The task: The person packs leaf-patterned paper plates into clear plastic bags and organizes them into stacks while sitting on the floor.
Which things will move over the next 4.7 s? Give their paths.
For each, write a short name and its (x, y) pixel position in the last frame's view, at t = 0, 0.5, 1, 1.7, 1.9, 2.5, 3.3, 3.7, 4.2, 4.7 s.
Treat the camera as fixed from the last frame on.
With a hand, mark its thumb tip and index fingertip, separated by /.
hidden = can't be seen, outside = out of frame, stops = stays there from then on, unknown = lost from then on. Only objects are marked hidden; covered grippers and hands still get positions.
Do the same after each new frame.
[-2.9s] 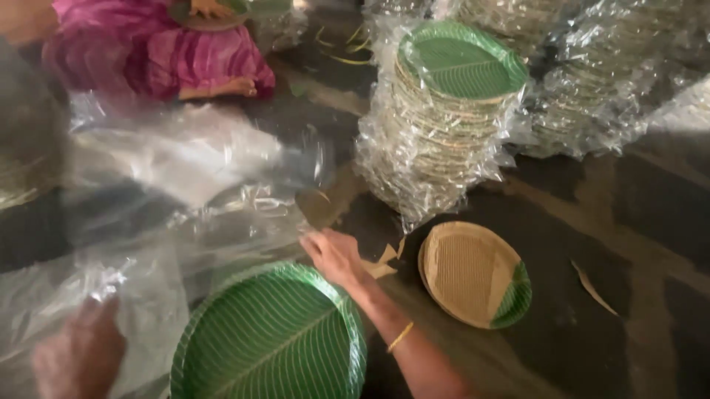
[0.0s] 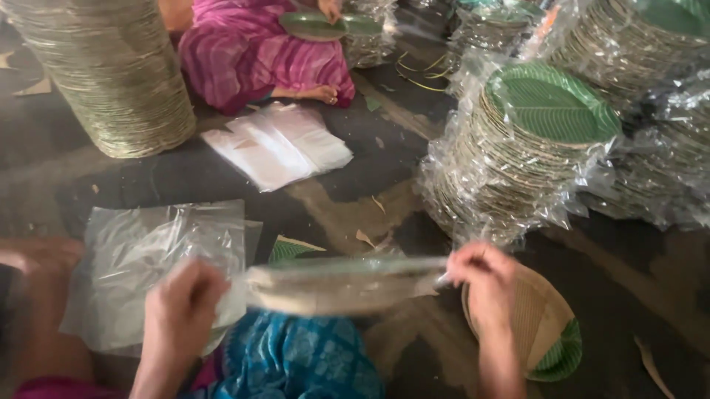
stack of green leaf-patterned paper plates: (346, 285) (313, 294) (554, 95) stops
clear plastic bag: (346, 283) (321, 294) (550, 97) stops
stack of green leaf-patterned paper plates: hidden hidden hidden outside outside outside (200, 335) (278, 293) (297, 290) (255, 338)
right hand: (453, 260)/(456, 256) (388, 297)/(389, 285) (517, 135)/(500, 142) (290, 302)/(272, 310) (281, 314)/(265, 320) (279, 320)/(265, 320) (234, 331)/(218, 284) (368, 271)/(356, 254) (361, 282)/(351, 261) (326, 333)/(306, 307)

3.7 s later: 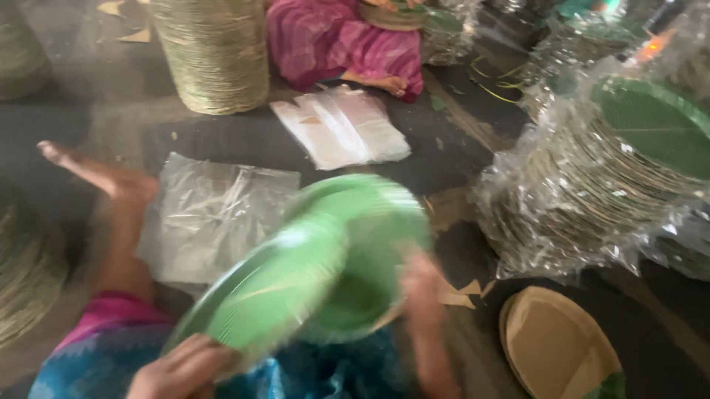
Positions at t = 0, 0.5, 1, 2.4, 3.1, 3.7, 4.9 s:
stack of green leaf-patterned paper plates: (316, 272) (327, 272) (283, 309) (255, 300) (294, 286) (304, 292) (302, 285)
left hand: (206, 363)/(224, 342) (25, 243)/(8, 226) (112, 137)/(115, 132) unknown
right hand: (406, 270)/(397, 250) (392, 278)/(385, 256) (352, 321)/(337, 290) (314, 299)/(324, 256) (344, 298)/(338, 285) (353, 297)/(348, 287) (350, 291)/(346, 281)

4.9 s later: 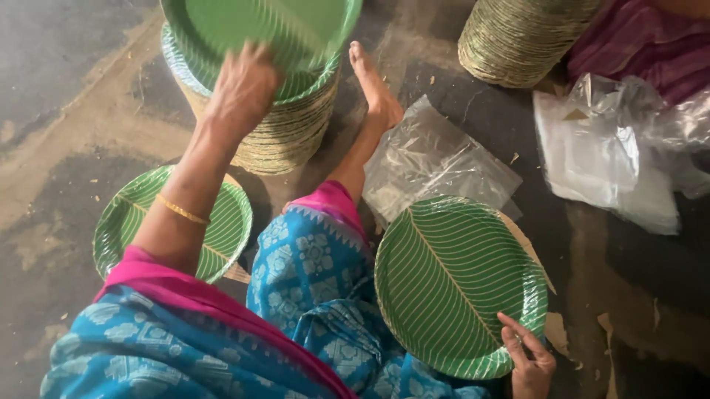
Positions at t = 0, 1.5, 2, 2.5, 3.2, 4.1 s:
stack of green leaf-patterned paper plates: (460, 287) hidden hidden (470, 283) (448, 264) (441, 261)
left hand: (266, 81)/(274, 77) (274, 98)/(275, 96) (366, 225)/(380, 210) (271, 96)/(267, 99) (428, 380)/(443, 366) (426, 314)/(427, 302)

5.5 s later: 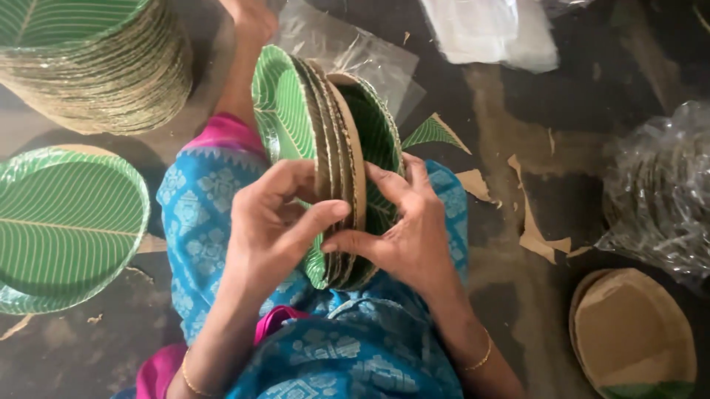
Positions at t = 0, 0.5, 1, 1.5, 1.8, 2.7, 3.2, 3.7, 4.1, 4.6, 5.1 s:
stack of green leaf-patterned paper plates: (330, 166) (334, 168) (333, 170) (329, 171) (339, 169) (432, 216) (430, 234) (448, 236) (447, 238) (445, 234) (448, 245)
left hand: (336, 206)/(329, 175) (294, 203)/(304, 183) (343, 211)/(336, 190) (319, 217)/(313, 179) (338, 217)/(322, 184) (387, 173)/(376, 149) (384, 204)/(380, 201) (377, 170)/(373, 186) (349, 162)/(351, 157) (344, 149)/(341, 149) (360, 166)/(358, 164)
right hand: (323, 248)/(357, 161) (353, 218)/(368, 162) (329, 251)/(359, 166) (352, 213)/(366, 173) (379, 207)/(390, 156) (488, 243)/(512, 227) (476, 271)/(496, 262) (401, 226)/(446, 185) stops

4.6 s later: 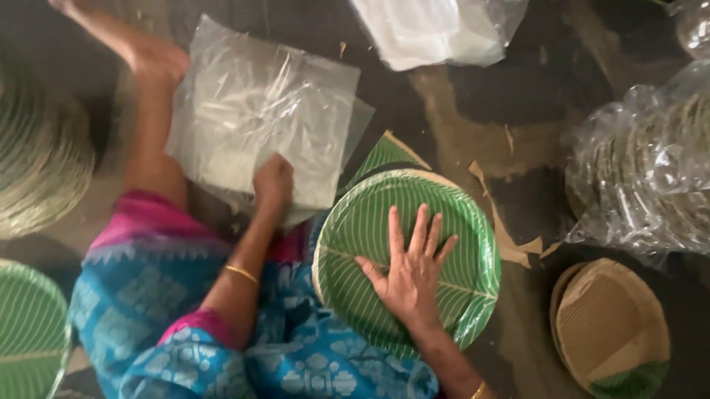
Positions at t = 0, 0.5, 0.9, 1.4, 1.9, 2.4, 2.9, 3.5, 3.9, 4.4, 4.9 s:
clear plastic bag: (266, 116) (269, 115) (295, 143) (418, 263) (377, 265) (380, 257) (364, 287) (381, 300) (452, 353) (416, 289) (424, 298)
left hand: (287, 169)/(284, 170) (309, 183)/(307, 182) (295, 150)/(300, 160) (427, 340)/(429, 321) (418, 351)/(425, 322) (399, 325)/(404, 319) (352, 355)/(364, 342) (394, 337)/(400, 300) (342, 377)/(373, 376) (292, 340)/(326, 324) (396, 333)/(418, 297)
right hand: (358, 259)/(397, 208) (358, 261)/(395, 213) (360, 251)/(397, 205) (511, 273)/(449, 229) (457, 264)/(449, 256) (478, 257)/(475, 255) (469, 293)/(467, 290) (408, 312)/(414, 302) (535, 267)/(434, 240) (442, 246)/(435, 243) (417, 255)/(416, 256)

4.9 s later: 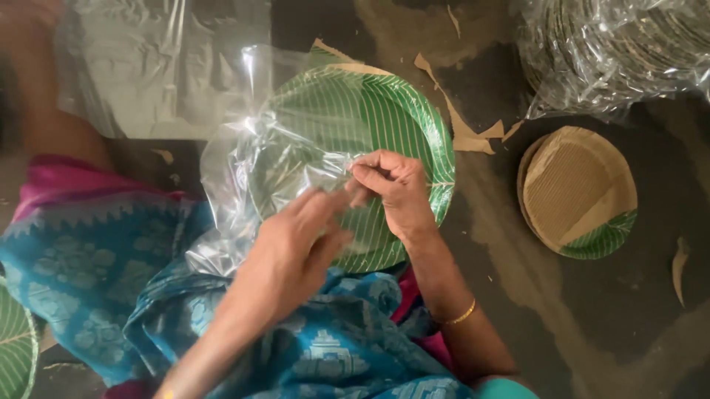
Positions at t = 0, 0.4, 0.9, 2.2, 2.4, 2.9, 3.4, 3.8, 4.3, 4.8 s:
clear plastic bag: (283, 164) (285, 160) (285, 161) (298, 161) (292, 159) (293, 158) (285, 161) (298, 149) (257, 146) (270, 128)
left hand: (333, 241)/(345, 200) (343, 246)/(339, 222) (345, 256)/(343, 235) (296, 174)/(307, 181) (341, 203)/(335, 196) (304, 194)/(304, 197) (332, 237)/(327, 235) (360, 198)/(346, 186) (135, 79)/(162, 85) (203, 157)/(211, 134)
right hand: (355, 169)/(355, 171) (369, 149)/(355, 159) (370, 146)/(354, 151) (356, 179)/(355, 188) (348, 184)/(345, 192) (393, 150)/(369, 159) (359, 151)/(370, 155) (351, 173)/(357, 180) (368, 158)/(379, 148) (345, 204)/(326, 207)

